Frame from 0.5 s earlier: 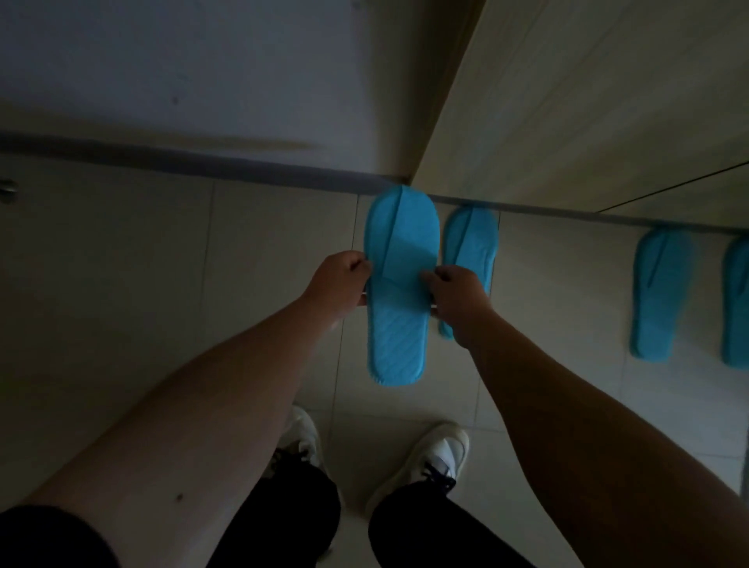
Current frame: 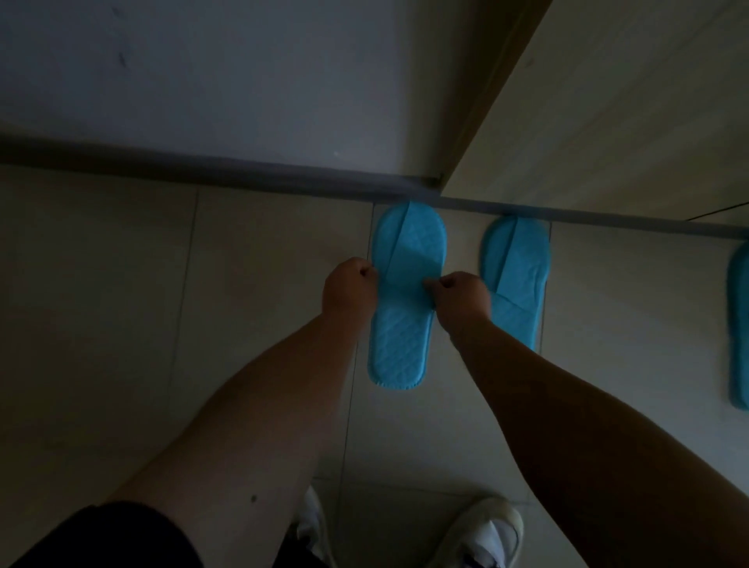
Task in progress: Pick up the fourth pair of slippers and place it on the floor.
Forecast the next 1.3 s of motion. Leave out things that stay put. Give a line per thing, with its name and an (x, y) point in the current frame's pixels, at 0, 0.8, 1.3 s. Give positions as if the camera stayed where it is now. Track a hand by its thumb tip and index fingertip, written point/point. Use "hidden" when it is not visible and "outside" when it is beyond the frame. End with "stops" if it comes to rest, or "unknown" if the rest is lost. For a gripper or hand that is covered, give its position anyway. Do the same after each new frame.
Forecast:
left hand: (368, 269)/(374, 279) (362, 260)/(361, 266) (361, 261)/(361, 265)

